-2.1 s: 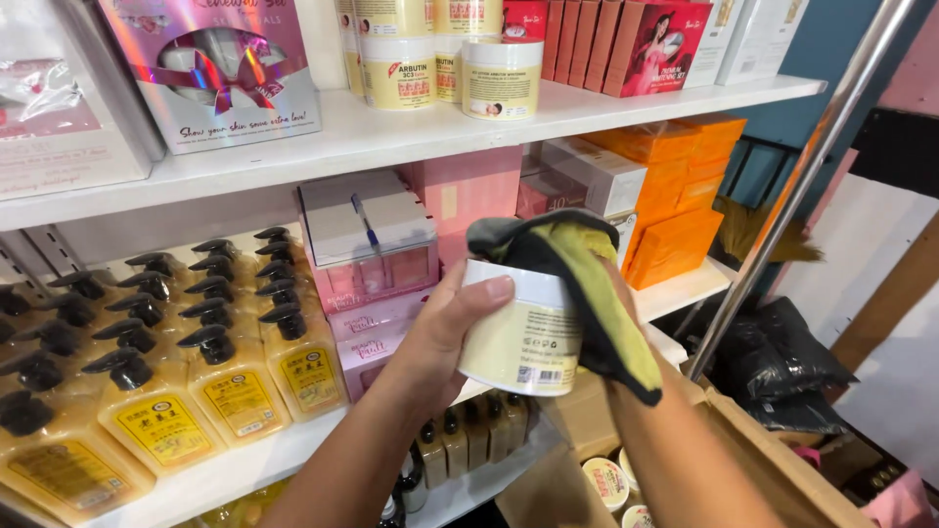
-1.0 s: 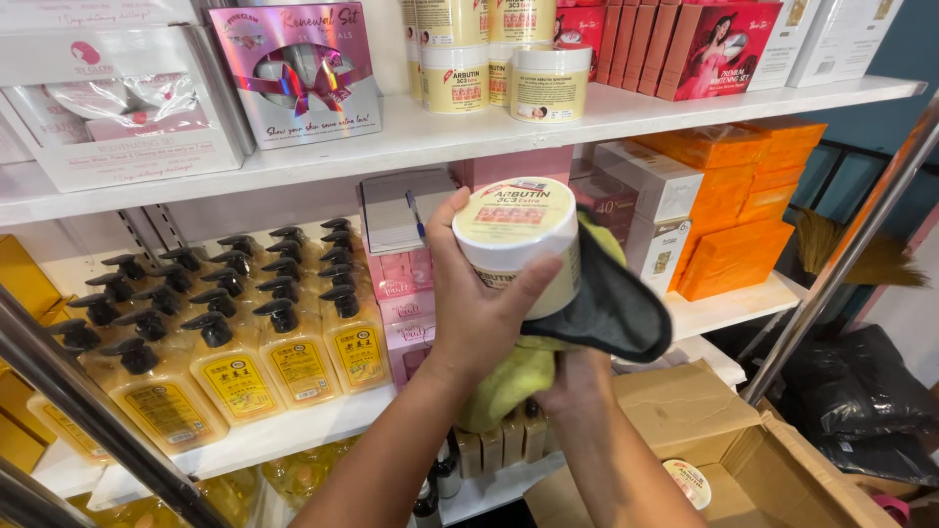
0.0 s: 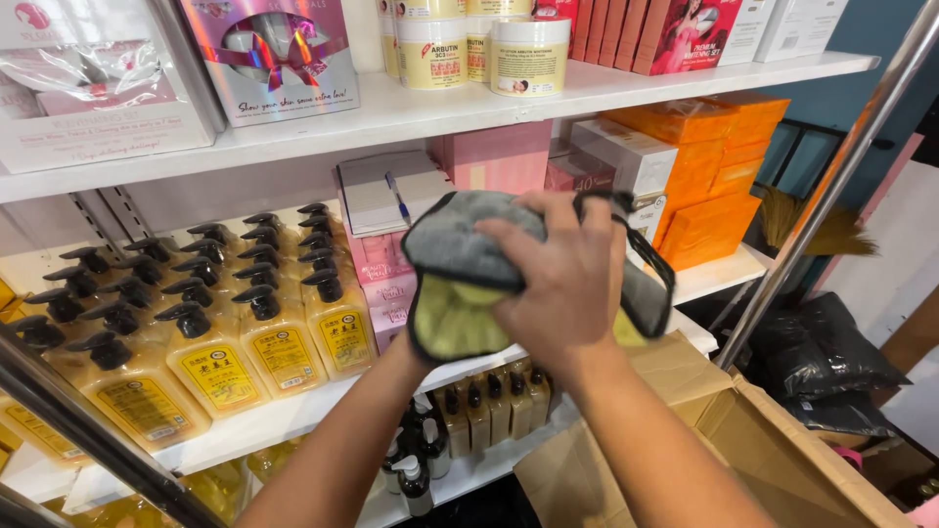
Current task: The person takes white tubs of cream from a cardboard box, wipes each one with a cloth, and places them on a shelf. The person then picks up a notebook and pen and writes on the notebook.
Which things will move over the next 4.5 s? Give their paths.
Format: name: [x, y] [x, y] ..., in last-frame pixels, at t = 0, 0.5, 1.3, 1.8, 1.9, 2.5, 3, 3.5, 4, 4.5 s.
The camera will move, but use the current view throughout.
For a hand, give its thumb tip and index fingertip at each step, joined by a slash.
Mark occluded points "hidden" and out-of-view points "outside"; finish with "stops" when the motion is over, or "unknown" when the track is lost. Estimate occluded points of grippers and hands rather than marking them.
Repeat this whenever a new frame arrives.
grey and yellow cloth: [491, 271] [565, 239] [455, 250] [546, 201] [566, 180] [506, 159] [489, 161] [495, 161] [502, 164] [510, 174]
white tub of cream: [511, 263] [522, 291] [484, 246] [461, 219] [458, 196] [425, 93] [432, 90] [454, 85] stops
left hand: [504, 298]/[506, 241] [521, 339]/[501, 231] [420, 213]/[462, 194] [455, 191]/[460, 177] [452, 166]/[452, 146] [459, 80]/[376, 66] [450, 128]/[383, 59] [446, 114]/[432, 82] [442, 121]/[437, 77] [453, 108]/[437, 42]
right hand: [480, 280]/[489, 221] [549, 224]/[520, 219] [456, 265]/[489, 196] [552, 173]/[544, 154] [563, 146]/[565, 118] [505, 164]/[466, 67] [489, 172]/[467, 85] [486, 165]/[465, 82] [492, 164]/[469, 88] [501, 177]/[486, 91]

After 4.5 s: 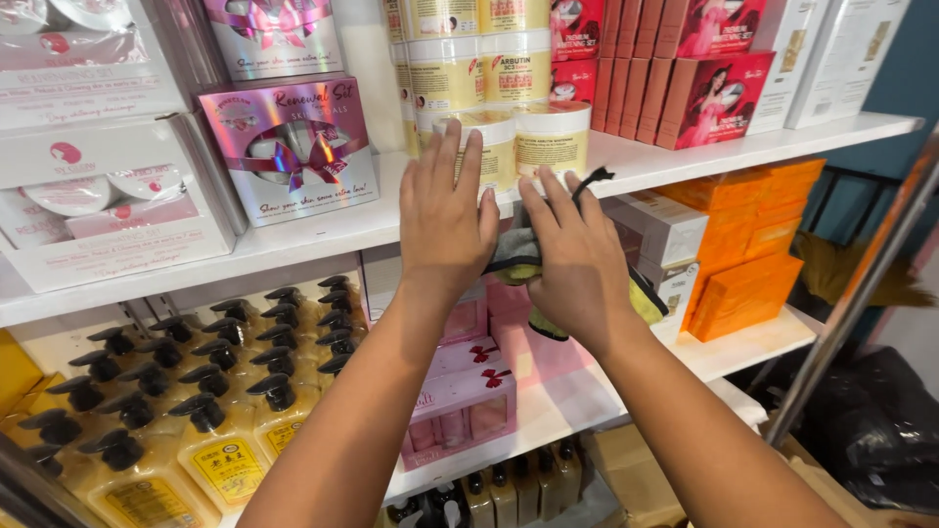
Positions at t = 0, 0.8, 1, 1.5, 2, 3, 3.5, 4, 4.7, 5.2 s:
grey and yellow cloth: [550, 264] [764, 376] [850, 382] outside outside outside outside outside outside outside
left hand: [488, 196]/[473, 135] [703, 294]/[706, 215] [787, 320]/[791, 234] [920, 326]/outside [938, 386]/outside outside/[899, 494] outside outside outside outside
right hand: [539, 264]/[523, 181] [784, 399]/[829, 259] [874, 416]/outside outside outside outside outside outside outside outside

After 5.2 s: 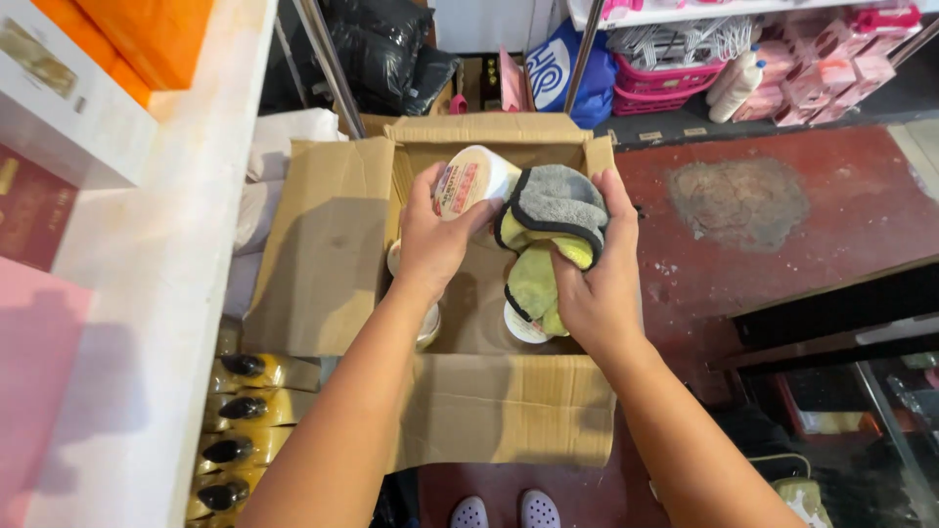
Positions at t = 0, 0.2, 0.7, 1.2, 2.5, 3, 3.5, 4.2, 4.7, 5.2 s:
grey and yellow cloth: [550, 235] [553, 233] [408, 154] [351, 82] outside [421, 396] hidden outside hidden hidden
white tub of cream: [475, 185] [445, 154] [214, 168] [135, 228] hidden hidden hidden hidden hidden hidden
left hand: [495, 205]/[445, 165] [482, 183]/[430, 122] [369, 152]/[338, 108] [202, 141]/[194, 68] unknown
right hand: [558, 241]/[616, 173] [568, 220]/[643, 143] [433, 115]/[515, 40] outside [266, 243]/[133, 286] [299, 185]/[253, 207] unknown

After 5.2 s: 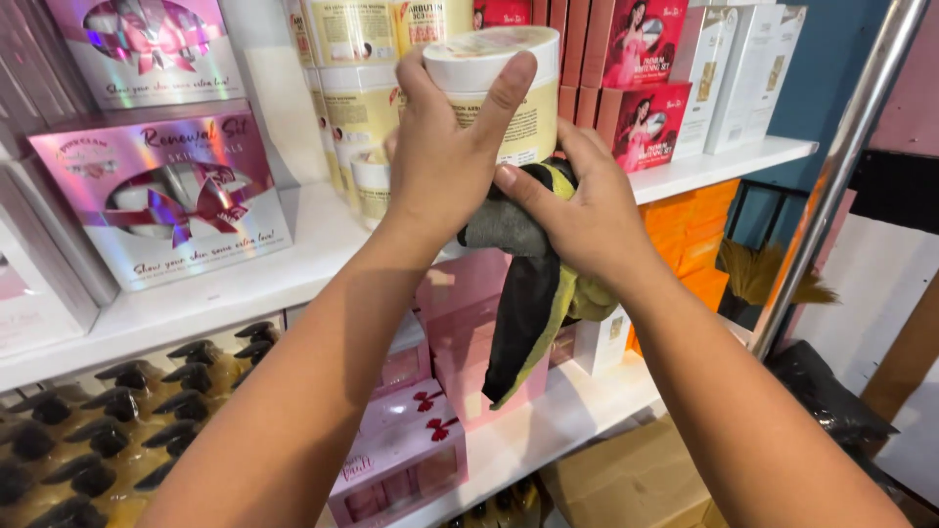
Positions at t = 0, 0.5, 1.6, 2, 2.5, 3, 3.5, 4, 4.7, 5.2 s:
grey and yellow cloth: [536, 271] [531, 252] [541, 262] [542, 266] [541, 262] [678, 342] [890, 479] outside outside [741, 512]
left hand: [527, 79]/[428, 52] [532, 131]/[427, 35] [485, 152]/[493, 130] [489, 155]/[499, 133] [507, 163]/[508, 138] [607, 255]/[630, 189] [798, 412]/[841, 332] [876, 449]/[887, 429] [692, 506]/[663, 470] [782, 410]/[817, 447]
right hand: [500, 182]/[527, 122] [505, 169]/[532, 122] [516, 233]/[532, 129] [519, 230]/[533, 129] [523, 237]/[538, 141] [633, 313]/[686, 210] [868, 461]/outside outside outside outside

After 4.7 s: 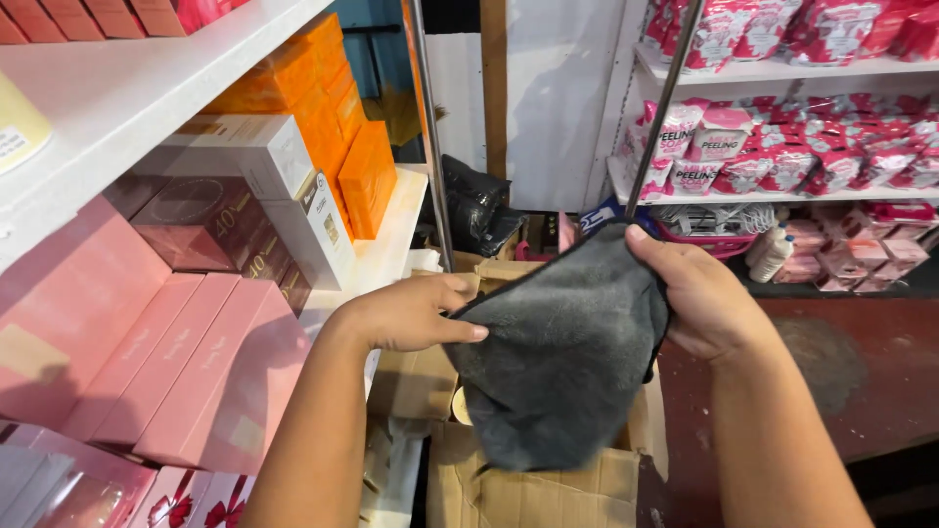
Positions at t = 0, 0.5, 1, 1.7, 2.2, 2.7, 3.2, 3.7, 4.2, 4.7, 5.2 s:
grey and yellow cloth: [565, 352] [526, 316] [523, 245] [567, 262] [560, 303] [534, 261] [567, 333] [560, 328] [569, 320] [576, 319] [559, 315]
left hand: [482, 337]/[444, 328] [505, 208]/[538, 221] [470, 171]/[498, 172] [433, 243]/[429, 231] [428, 251]/[432, 237] [408, 227]/[412, 215] [586, 321]/[549, 249] [527, 298]/[527, 268] [516, 294]/[495, 267] [506, 306]/[481, 255] [511, 322]/[497, 280]
right hand: [644, 225]/[606, 247] [592, 307]/[551, 347] [642, 272]/[587, 285] [729, 217]/[726, 230] [704, 203]/[718, 188] [669, 230]/[679, 220] [583, 271]/[570, 274] [610, 301]/[584, 278] [591, 304]/[581, 288] [583, 311]/[584, 305] [554, 316]/[559, 313]

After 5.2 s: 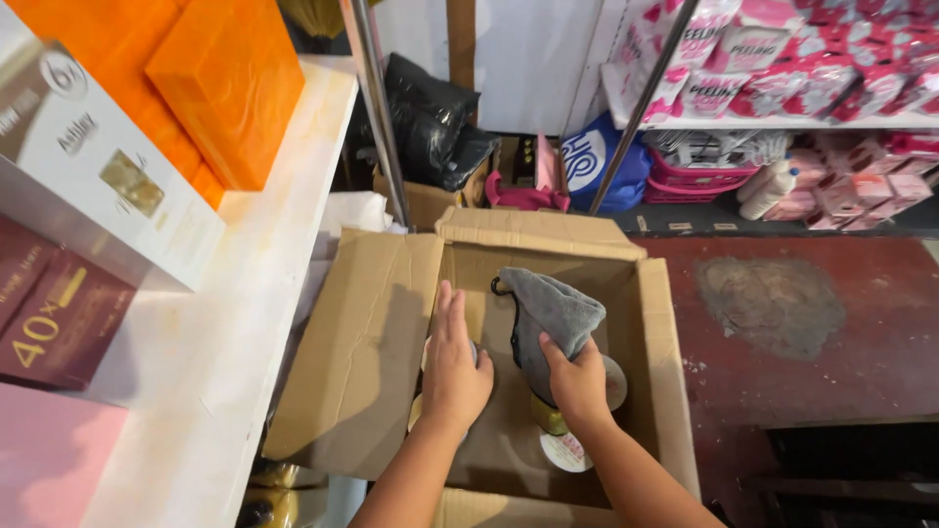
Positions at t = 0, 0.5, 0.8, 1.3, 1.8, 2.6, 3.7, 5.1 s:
grey and yellow cloth: [552, 330] [527, 333] [530, 329] [597, 301] [504, 316] outside hidden hidden
white tub of cream: [439, 382] [439, 382] [474, 346] [506, 338] [408, 311] hidden hidden hidden
left hand: [480, 353]/[457, 289] [477, 360]/[460, 305] [476, 374]/[465, 319] [530, 354]/[477, 299] [492, 296]/[405, 193] unknown
right hand: [545, 334]/[551, 323] [525, 335]/[529, 321] [531, 334]/[536, 322] [588, 325]/[597, 296] [512, 465]/[561, 298] [577, 285]/[378, 319] unknown

